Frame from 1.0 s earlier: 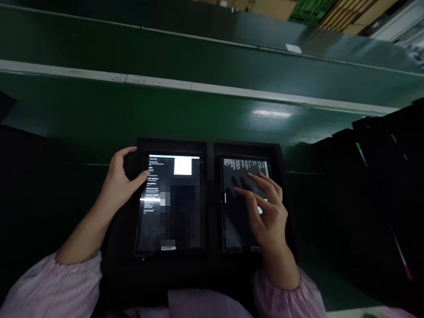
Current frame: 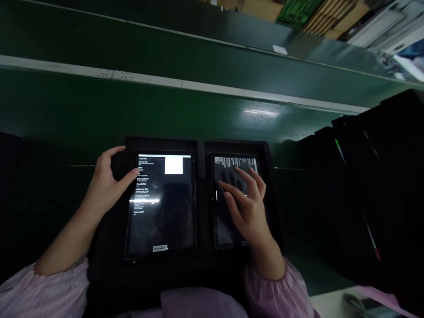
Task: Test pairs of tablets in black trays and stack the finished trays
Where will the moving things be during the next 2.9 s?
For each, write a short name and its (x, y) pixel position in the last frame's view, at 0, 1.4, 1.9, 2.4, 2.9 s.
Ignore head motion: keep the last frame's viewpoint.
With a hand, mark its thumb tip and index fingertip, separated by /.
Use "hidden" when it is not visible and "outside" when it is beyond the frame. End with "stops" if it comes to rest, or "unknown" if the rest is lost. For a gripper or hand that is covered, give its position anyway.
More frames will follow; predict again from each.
left hand: (136, 170)/(122, 148) (138, 170)/(121, 146) (134, 166)/(123, 150) (131, 161)/(123, 149) (134, 170)/(123, 148)
right hand: (227, 192)/(220, 184) (253, 167)/(240, 168) (242, 172)/(231, 169) (240, 174)/(230, 176) (234, 181)/(225, 183)

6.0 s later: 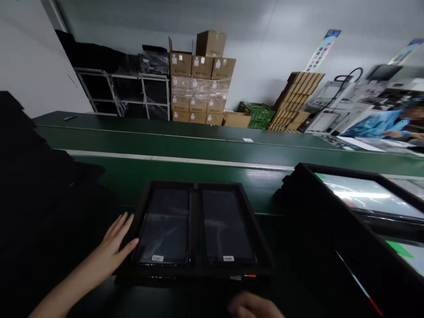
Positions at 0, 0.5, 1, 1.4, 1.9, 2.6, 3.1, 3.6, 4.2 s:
left hand: (139, 230)/(135, 212) (191, 192)/(187, 176) (192, 190)/(189, 175) (191, 188)/(189, 175) (149, 215)/(140, 203) (154, 212)/(145, 196) (149, 201)/(144, 196) (151, 221)/(139, 205) (155, 229)/(135, 208)

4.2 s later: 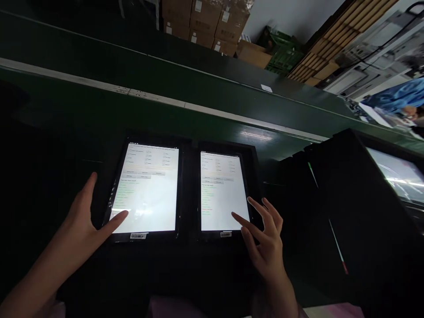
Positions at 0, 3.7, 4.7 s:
right hand: (242, 224)/(231, 213) (247, 181)/(235, 181) (185, 187)/(173, 187)

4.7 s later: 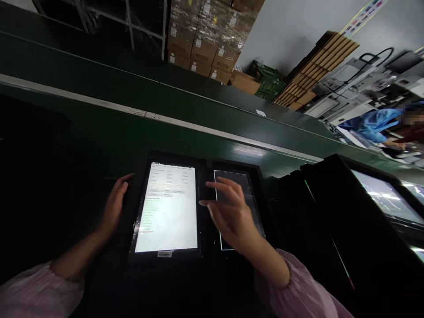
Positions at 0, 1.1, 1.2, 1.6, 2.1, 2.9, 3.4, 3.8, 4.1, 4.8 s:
left hand: (127, 181)/(135, 178) (130, 183)/(137, 178) (130, 183)/(137, 178) (131, 184)/(138, 179) (130, 185)/(137, 181) (132, 185)/(136, 181) (132, 185)/(136, 181) (132, 185)/(136, 181) (133, 185)/(136, 181) (151, 201)/(137, 174)
right hand: (213, 205)/(201, 204) (190, 202)/(181, 206) (181, 210)/(172, 214) (155, 256)/(144, 250) (201, 192)/(190, 197) (198, 206)/(191, 218) (197, 206)/(198, 221) (198, 196)/(188, 194) (194, 199)/(185, 196) (173, 218)/(162, 213)

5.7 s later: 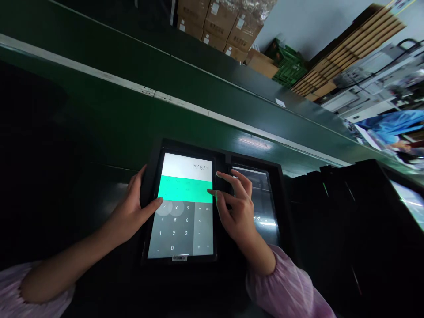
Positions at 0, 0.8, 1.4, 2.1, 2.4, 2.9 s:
left hand: (161, 193)/(144, 164) (170, 161)/(160, 146) (174, 158)/(157, 143) (167, 157)/(155, 143) (164, 160)/(154, 142) (171, 156)/(157, 134)
right hand: (218, 193)/(204, 193) (257, 188)/(245, 185) (267, 189)/(250, 185) (253, 196)/(239, 195) (265, 192)/(248, 193) (254, 187)/(247, 178)

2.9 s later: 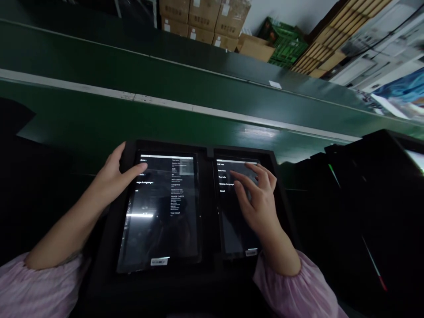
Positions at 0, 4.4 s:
left hand: (143, 160)/(131, 140) outside/(21, 244)
right hand: (236, 182)/(230, 173) (351, 225)/(317, 197)

